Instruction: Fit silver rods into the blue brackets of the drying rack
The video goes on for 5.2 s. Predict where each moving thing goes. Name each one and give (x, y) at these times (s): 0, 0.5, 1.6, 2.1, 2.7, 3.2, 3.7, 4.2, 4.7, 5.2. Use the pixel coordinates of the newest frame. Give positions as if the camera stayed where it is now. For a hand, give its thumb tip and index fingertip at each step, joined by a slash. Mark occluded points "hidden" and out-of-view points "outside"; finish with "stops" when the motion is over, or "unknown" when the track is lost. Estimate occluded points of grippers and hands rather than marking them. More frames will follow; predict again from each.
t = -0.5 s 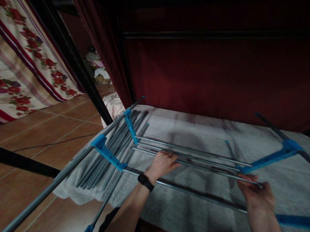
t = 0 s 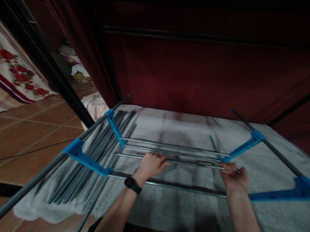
silver metal rod: (170, 162) (168, 158) (166, 155) (165, 157) (167, 158) (172, 160) (172, 161) (172, 159) (173, 152) (160, 151)
left hand: (169, 163)/(163, 163) (166, 159)/(163, 159) (165, 157)/(164, 157) (167, 158)/(164, 157) (166, 160)/(164, 159) (160, 160)/(158, 161) (161, 161)/(159, 162) (164, 160)/(163, 161) (173, 163)/(173, 162) (172, 155)/(175, 153)
right hand: (240, 169)/(239, 167) (239, 167)/(234, 166) (224, 158)/(222, 156) (225, 158)/(222, 156) (227, 159)/(224, 158) (239, 166)/(235, 166) (243, 170)/(243, 168) (208, 162)/(210, 160) (202, 160)/(202, 156) (192, 159)/(188, 158)

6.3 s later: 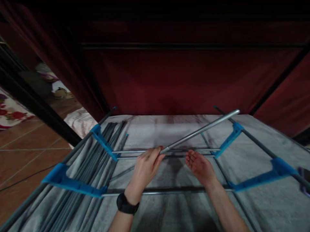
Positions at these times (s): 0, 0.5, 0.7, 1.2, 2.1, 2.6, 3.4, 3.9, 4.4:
silver metal rod: (161, 151) (169, 161) (166, 160) (166, 161) (165, 162) (165, 163) (165, 166) (165, 165) (169, 167)
left hand: (162, 157)/(164, 150) (169, 164)/(172, 158) (167, 163)/(169, 157) (166, 163)/(167, 158) (167, 165)/(166, 163) (164, 165)/(164, 164) (165, 167)/(165, 167) (165, 168)/(165, 164) (172, 169)/(170, 170)
right hand: (196, 154)/(192, 152) (204, 151)/(202, 148) (208, 152)/(206, 149) (218, 149)/(216, 148) (214, 156)/(217, 155) (221, 157)/(220, 155) (227, 159)/(222, 158) (226, 160)/(222, 159) (202, 164)/(203, 162)

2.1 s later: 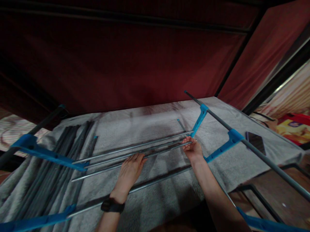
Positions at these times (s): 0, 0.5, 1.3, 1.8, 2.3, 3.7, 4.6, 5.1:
silver metal rod: (143, 157) (144, 158) (144, 161) (144, 160) (148, 161) (151, 156) (145, 162) (144, 163)
left hand: (145, 160)/(145, 158) (142, 161)/(143, 159) (144, 162)/(144, 162) (144, 163)/(144, 159) (150, 163)/(149, 164) (129, 167)/(135, 162) (153, 162)/(154, 158) (154, 161)/(153, 160)
right hand: (188, 139)/(191, 138) (194, 138)/(193, 137) (199, 139)/(195, 139) (198, 140)/(195, 140) (179, 149)/(179, 147) (179, 145)/(180, 145) (171, 148)/(173, 148) (174, 147)/(174, 147)

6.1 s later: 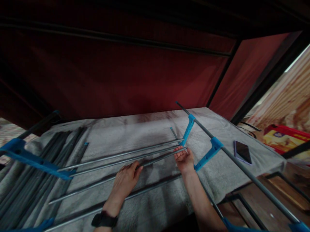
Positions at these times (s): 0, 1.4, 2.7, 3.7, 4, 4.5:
silver metal rod: (134, 168) (139, 168) (145, 168) (137, 168) stops
left hand: (141, 167)/(140, 169) (131, 174)/(132, 171) (130, 175)/(128, 176) (138, 168)/(137, 170) stops
right hand: (186, 149)/(183, 147) (187, 153)/(187, 152) (187, 154)/(191, 155) (183, 150)/(179, 149) (184, 151)/(179, 150) (179, 150)/(177, 151)

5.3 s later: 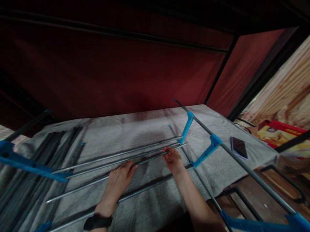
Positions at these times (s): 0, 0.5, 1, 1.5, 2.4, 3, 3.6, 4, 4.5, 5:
silver metal rod: (133, 165) (133, 166) (132, 169) (138, 169) (155, 154) (154, 155) (148, 157) (142, 160) (136, 158) (135, 157)
left hand: (135, 166)/(134, 168) (134, 168)/(134, 167) (138, 168)/(136, 168) (140, 173)/(140, 169) (117, 172)/(122, 168) (121, 170)/(125, 167) (123, 170)/(127, 167) (124, 169)/(130, 168) (118, 167)/(124, 158) (145, 166)/(146, 163)
right hand: (168, 149)/(169, 149) (169, 149)/(169, 149) (165, 150)/(162, 153) (168, 151)/(166, 154) (180, 146)/(180, 146) (178, 148)/(178, 146) (172, 149)/(172, 148) (167, 151)/(168, 150) (171, 148)/(170, 148) (170, 147)/(170, 146)

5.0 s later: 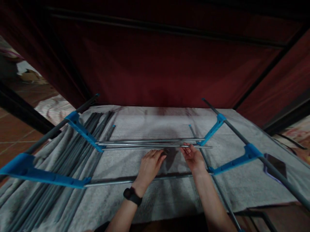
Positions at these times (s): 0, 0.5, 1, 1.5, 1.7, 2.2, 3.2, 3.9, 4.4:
silver metal rod: (155, 146) (136, 148) (130, 146) (153, 133) (162, 145) (153, 142) (153, 150) (159, 152) (159, 150)
left hand: (164, 157)/(165, 154) (161, 151)/(163, 145) (140, 148)/(143, 141) (142, 148)/(144, 140) (151, 151)/(153, 144) (144, 149)/(142, 147) (140, 152)/(141, 150) (137, 154)/(140, 153) (123, 152)/(126, 147)
right hand: (190, 146)/(190, 145) (175, 149)/(173, 147) (167, 154)/(162, 162) (177, 146)/(175, 145) (182, 145)/(181, 144) (185, 144)/(185, 142) (188, 145)/(188, 146) (197, 148)/(197, 148) (199, 148)/(198, 148)

